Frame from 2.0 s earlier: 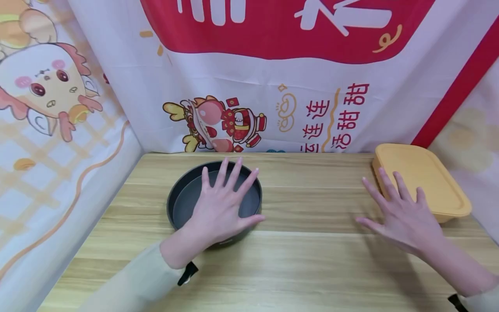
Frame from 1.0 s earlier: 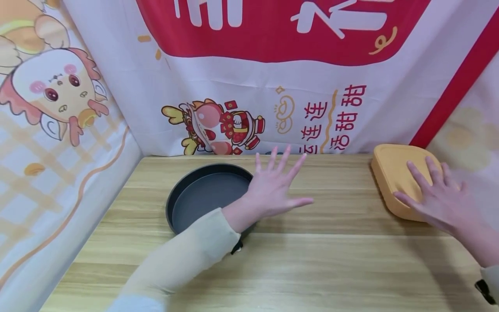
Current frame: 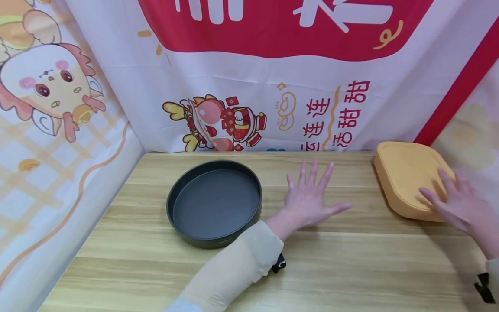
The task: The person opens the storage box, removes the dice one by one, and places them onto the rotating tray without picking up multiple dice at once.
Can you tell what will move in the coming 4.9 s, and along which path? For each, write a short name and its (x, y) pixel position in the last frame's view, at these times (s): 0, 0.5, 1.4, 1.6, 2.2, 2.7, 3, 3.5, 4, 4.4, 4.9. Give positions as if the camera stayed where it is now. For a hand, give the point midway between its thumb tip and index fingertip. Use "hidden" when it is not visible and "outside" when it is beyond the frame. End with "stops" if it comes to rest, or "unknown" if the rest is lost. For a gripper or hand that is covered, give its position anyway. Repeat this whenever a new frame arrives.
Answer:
yellow storage box: (417, 187) (417, 187) (402, 192) (395, 192) (370, 194) (350, 192) (339, 191) (323, 193) (312, 194) (308, 194) (306, 194)
yellow box lid: (420, 177) (420, 177) (404, 181) (398, 181) (372, 183) (351, 182) (339, 182) (324, 183) (313, 185) (309, 185) (307, 185)
left hand: (337, 182) (342, 188) (353, 191) (353, 190) (347, 194) (326, 193) (316, 193) (298, 195) (285, 197) (280, 198) (277, 198)
right hand: (427, 180) (436, 185) (421, 189) (417, 192) (390, 194) (370, 192) (358, 191) (342, 191) (332, 193) (329, 194) (326, 193)

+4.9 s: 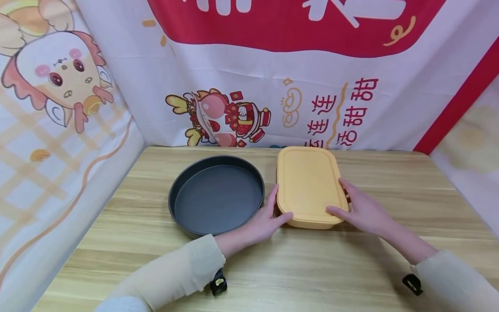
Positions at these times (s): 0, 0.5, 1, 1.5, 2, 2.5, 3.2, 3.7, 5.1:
yellow box lid: (311, 184) (310, 183) (310, 183) (310, 183) (311, 181) (313, 179) (319, 173) (330, 172) (389, 177)
right hand: (330, 192) (324, 192) (306, 217) (307, 221) (309, 217) (315, 212) (323, 201) (338, 201) (404, 182)

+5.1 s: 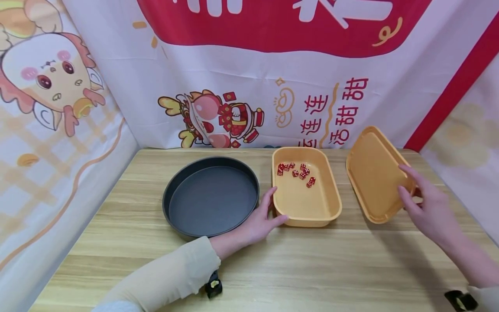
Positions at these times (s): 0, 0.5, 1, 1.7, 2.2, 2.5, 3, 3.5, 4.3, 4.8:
yellow box lid: (380, 174) (386, 178) (378, 188) (372, 191) stops
right hand: (394, 179) (413, 191) (409, 207) (405, 214) (397, 207) (384, 199) (361, 186) (337, 176) (310, 173) (300, 183)

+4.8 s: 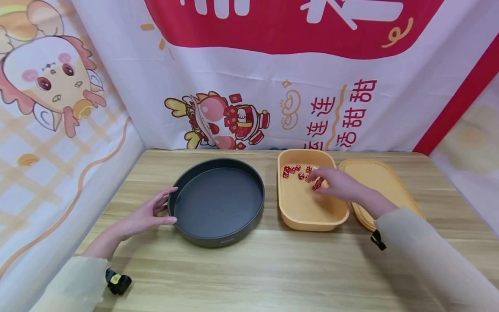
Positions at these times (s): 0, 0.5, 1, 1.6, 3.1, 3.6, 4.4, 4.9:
small red die: (315, 187) (315, 188) (310, 190) (297, 185) (206, 193) (208, 198) (212, 200) (212, 200)
right hand: (307, 186) (307, 189) (305, 193) (291, 188) (202, 194) (201, 196) (220, 179) (260, 181)

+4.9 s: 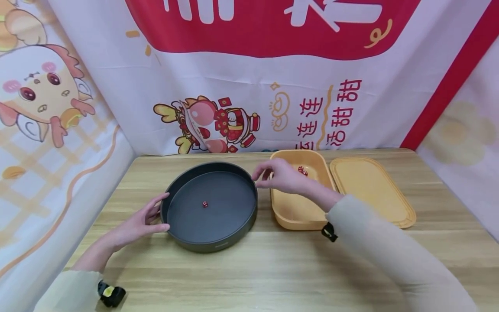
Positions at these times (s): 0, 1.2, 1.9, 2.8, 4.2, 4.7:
red die: (310, 183) (310, 183) hidden (298, 189) (252, 179) (226, 183)
right hand: (251, 183) (296, 185) (300, 186) (292, 192) (248, 181) (222, 183)

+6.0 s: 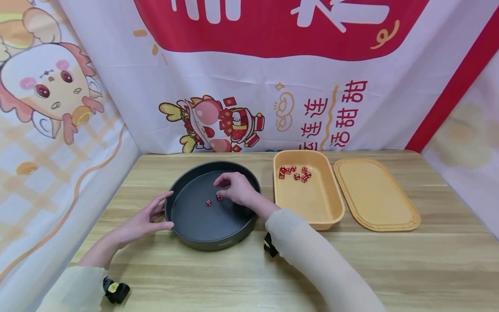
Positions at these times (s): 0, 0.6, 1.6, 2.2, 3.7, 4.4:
red die: (304, 179) (304, 179) (304, 179) (300, 185) (285, 177) (243, 185)
right hand: (212, 189) (242, 176) (298, 180) (294, 189) (278, 180) (237, 187)

